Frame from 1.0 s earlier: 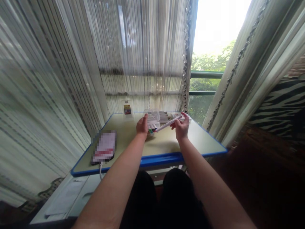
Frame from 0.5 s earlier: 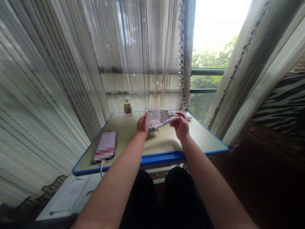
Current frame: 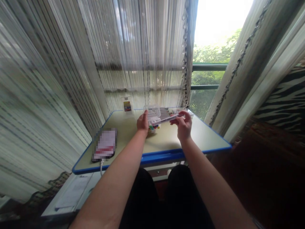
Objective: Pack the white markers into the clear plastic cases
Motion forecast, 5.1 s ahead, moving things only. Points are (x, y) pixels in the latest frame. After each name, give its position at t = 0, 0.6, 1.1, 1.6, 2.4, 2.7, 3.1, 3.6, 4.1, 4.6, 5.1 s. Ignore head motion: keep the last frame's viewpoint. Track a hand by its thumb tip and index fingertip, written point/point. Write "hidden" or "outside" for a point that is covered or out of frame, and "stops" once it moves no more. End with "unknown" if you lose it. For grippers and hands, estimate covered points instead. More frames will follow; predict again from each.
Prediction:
white marker with red end: (166, 120) (160, 120) (160, 121) (152, 128) hidden hidden hidden hidden hidden hidden hidden
right hand: (177, 117)/(180, 114) (167, 123)/(167, 119) (165, 124)/(164, 121) (151, 133)/(150, 130) (150, 131)/(149, 129) (150, 132)/(149, 129) (151, 130)/(150, 128) (155, 129)/(150, 126) (154, 129)/(151, 126) stops

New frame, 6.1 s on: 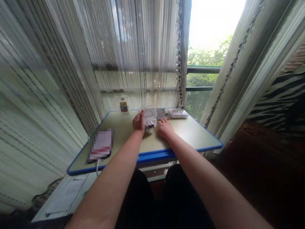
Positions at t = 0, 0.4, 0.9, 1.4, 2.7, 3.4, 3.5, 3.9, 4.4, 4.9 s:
white marker with pink end: hidden hidden (161, 123) (161, 121) (154, 122) (151, 124) stops
left hand: (143, 110)/(145, 113) (142, 110)/(145, 114) (143, 110)/(146, 114) (141, 109)/(144, 114) (137, 109)/(141, 114) (143, 110)/(147, 115) stops
right hand: (159, 127)/(157, 123) (158, 126)/(158, 121) (162, 123)/(165, 118) (162, 122)/(163, 124) (156, 122)/(158, 123) (153, 127)/(150, 125) (153, 127)/(150, 125) (153, 126)/(153, 127) (151, 126)/(156, 131) (153, 125)/(156, 131)

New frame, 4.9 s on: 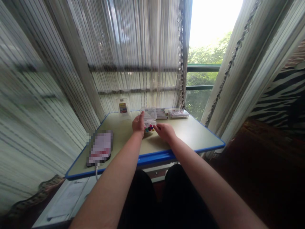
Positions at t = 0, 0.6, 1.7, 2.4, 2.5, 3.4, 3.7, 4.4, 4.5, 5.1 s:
white marker: hidden hidden (161, 120) (161, 119) (161, 113) (157, 121) (157, 117) (147, 122) (147, 123) hidden
right hand: (153, 126)/(156, 132) (164, 123)/(163, 121) (165, 122)/(166, 117) (165, 119)/(165, 120) (168, 113)/(167, 117) (166, 109)/(167, 115) (171, 106)/(168, 112) (148, 127)/(147, 123) (146, 132)/(144, 124) (150, 125)/(148, 123)

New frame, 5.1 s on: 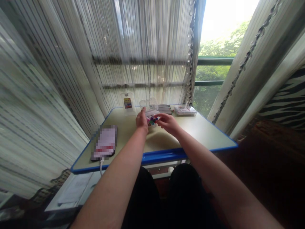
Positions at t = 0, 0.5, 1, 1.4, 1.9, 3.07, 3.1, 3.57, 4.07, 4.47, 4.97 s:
white marker with green end: hidden hidden hidden (165, 114) (166, 115) (178, 108) (178, 108) (178, 108) (174, 112) (171, 115) (164, 119)
right hand: (156, 121)/(153, 119) (175, 118)/(172, 112) (172, 115)/(169, 113) (173, 116)/(171, 111) (171, 117)/(171, 112) (167, 106)/(167, 106) stops

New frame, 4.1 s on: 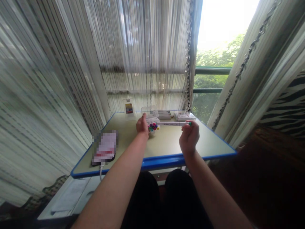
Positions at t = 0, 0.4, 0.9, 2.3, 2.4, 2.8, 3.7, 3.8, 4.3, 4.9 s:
clear plastic marker case with lid: (152, 123) (151, 122) (152, 123) hidden hidden (158, 124) stops
white marker with green end: (175, 118) (172, 121) (165, 125) (162, 130) (161, 129) (162, 129) hidden hidden hidden hidden

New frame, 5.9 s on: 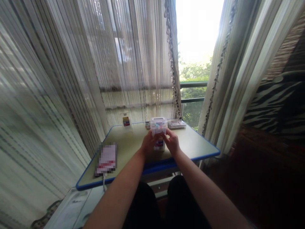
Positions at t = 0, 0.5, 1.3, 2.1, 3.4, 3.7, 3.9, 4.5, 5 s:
clear plastic marker case with lid: (159, 132) (159, 132) (159, 132) (158, 132) (155, 133) (155, 133) (154, 132) (154, 127) (157, 125)
right hand: (161, 133)/(162, 132) (163, 131)/(166, 124) (162, 123)/(164, 119) (160, 123)/(164, 119) (157, 125)/(161, 121) (156, 123)/(159, 119) (154, 121)/(157, 117) (155, 119)/(156, 114) (173, 126)/(172, 122)

